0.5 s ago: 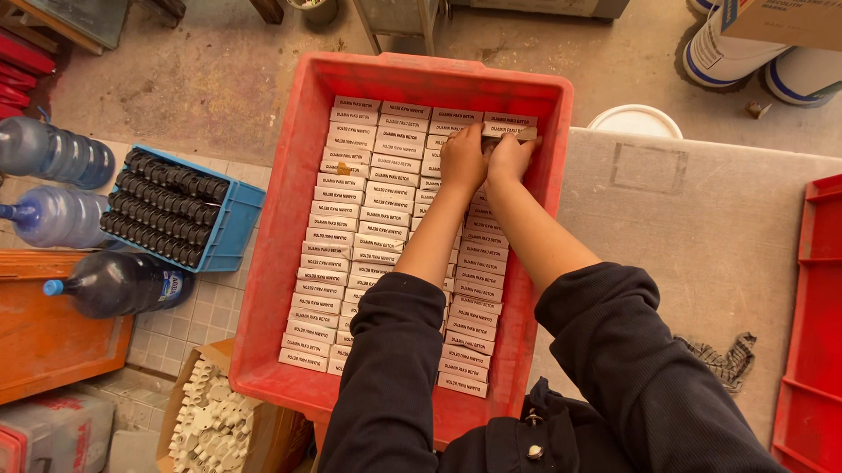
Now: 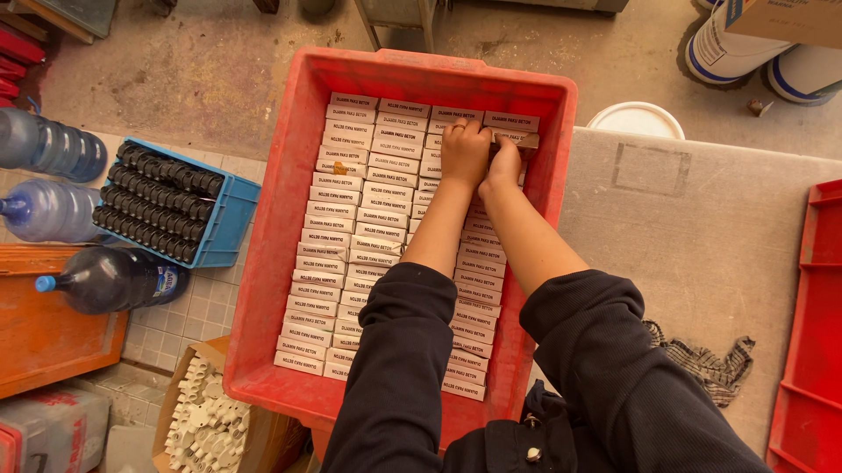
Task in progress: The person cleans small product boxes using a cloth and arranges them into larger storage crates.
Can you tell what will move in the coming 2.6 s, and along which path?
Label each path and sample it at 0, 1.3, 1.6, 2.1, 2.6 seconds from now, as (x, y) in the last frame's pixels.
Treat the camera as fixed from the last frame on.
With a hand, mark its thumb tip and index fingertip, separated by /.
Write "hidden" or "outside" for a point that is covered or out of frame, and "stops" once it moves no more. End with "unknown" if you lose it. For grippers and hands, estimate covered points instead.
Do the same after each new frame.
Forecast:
small white product box: (514, 138) (519, 137) (542, 144) hidden hidden
left hand: (498, 122)/(497, 125) (491, 180)/(512, 125) (531, 188)/(563, 131) outside outside
right hand: (503, 120)/(528, 131) (555, 121)/(538, 149) (561, 129)/(544, 117) outside outside

